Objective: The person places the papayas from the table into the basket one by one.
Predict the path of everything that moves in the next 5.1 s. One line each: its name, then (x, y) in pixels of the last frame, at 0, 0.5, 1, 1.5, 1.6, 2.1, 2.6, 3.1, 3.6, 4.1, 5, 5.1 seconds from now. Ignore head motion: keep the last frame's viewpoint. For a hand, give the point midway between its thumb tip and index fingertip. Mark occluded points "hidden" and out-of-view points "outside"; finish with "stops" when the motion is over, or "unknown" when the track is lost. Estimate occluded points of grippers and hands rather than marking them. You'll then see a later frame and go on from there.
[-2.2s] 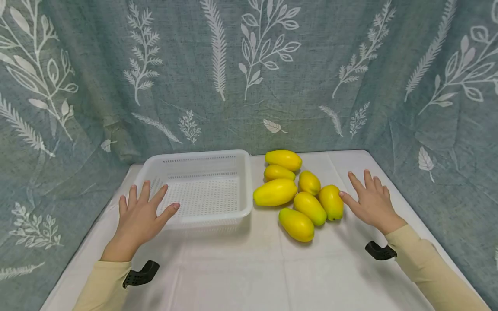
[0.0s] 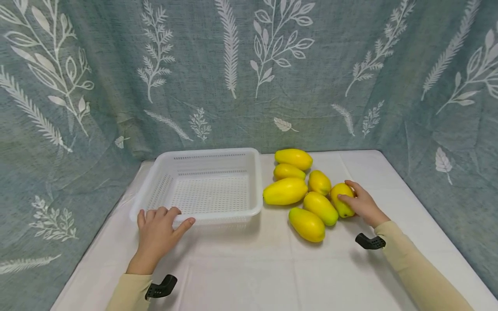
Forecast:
yellow papaya: (343, 200) (339, 177) (272, 160) (219, 191) (218, 194) (194, 195) stops
yellow papaya: (320, 182) (320, 182) (320, 182) (320, 182) (320, 182) (320, 182) (320, 182) (320, 182) (320, 183) (320, 183) (267, 157) (252, 163)
right hand: (329, 186) (328, 162) (266, 147) (216, 179) (215, 182) (219, 177) (290, 153) (326, 165) (312, 173) (307, 174) (258, 147) (244, 153)

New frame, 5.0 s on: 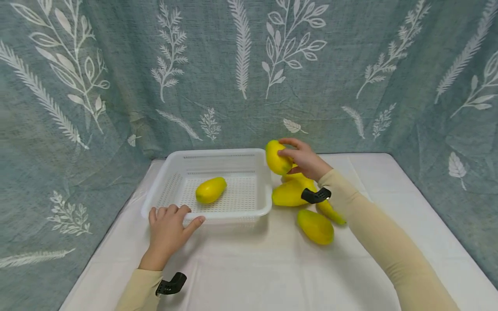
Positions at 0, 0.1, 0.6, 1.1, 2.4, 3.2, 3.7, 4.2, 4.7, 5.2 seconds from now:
yellow papaya: (279, 157) (264, 163) (233, 196) (242, 177) stops
yellow-green papaya: (331, 212) (331, 212) (331, 212) (331, 212) (331, 208) (334, 189) (275, 160) (237, 195) (231, 204) (242, 202)
right hand: (268, 147) (254, 153) (221, 186) (224, 182) (320, 192) (319, 175) (263, 149) (223, 185) (221, 192) (270, 160)

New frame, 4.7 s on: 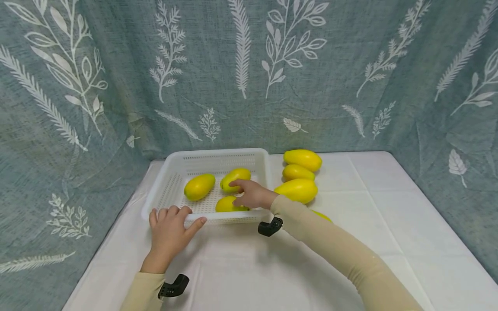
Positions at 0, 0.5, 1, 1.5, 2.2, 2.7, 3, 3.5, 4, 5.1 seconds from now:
yellow-green papaya: (232, 205) (249, 203) stops
yellow papaya with green tip: (321, 217) (321, 217) (321, 217) (321, 217) (318, 225) (318, 224) (311, 191) (259, 173) (242, 182) (243, 195)
right hand: (222, 193) (270, 159) (325, 175) (322, 189) (301, 211) (299, 209) (295, 179) (246, 162) (228, 173) (245, 160)

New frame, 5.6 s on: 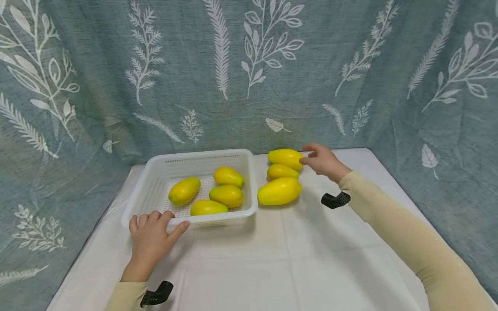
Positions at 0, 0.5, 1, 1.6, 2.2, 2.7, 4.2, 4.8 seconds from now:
large yellow papaya: (279, 192) (279, 192) (274, 192) (270, 194) (273, 195) (264, 187) (242, 166) (213, 191)
right hand: (288, 154) (282, 178) (268, 178) (262, 177) (276, 171) (254, 179) (230, 149) (203, 171)

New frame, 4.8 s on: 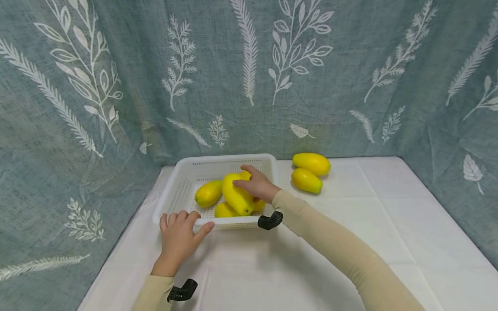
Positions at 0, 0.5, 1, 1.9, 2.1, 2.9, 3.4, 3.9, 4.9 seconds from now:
large yellow papaya: (237, 194) (223, 184) stops
yellow papaya: (307, 181) (307, 181) (307, 181) (302, 182) (301, 181) (291, 160) (252, 173) (237, 189) (237, 189)
right hand: (229, 174) (255, 160) (316, 149) (287, 176) (285, 177) (278, 155) (240, 167) (238, 173) (317, 144)

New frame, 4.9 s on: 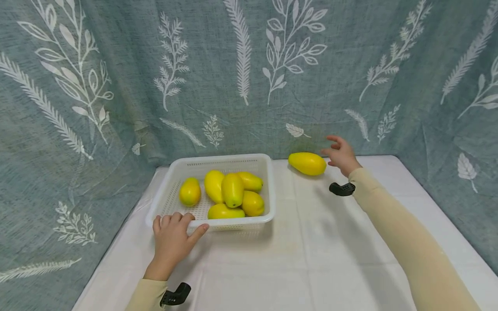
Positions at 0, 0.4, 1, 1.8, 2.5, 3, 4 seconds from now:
large yellow papaya: (307, 163) (307, 163) (305, 162) (304, 161) (299, 162) (282, 150) (252, 176)
right hand: (313, 143) (314, 142) (300, 153) (296, 162) (293, 160) (278, 148) (252, 168)

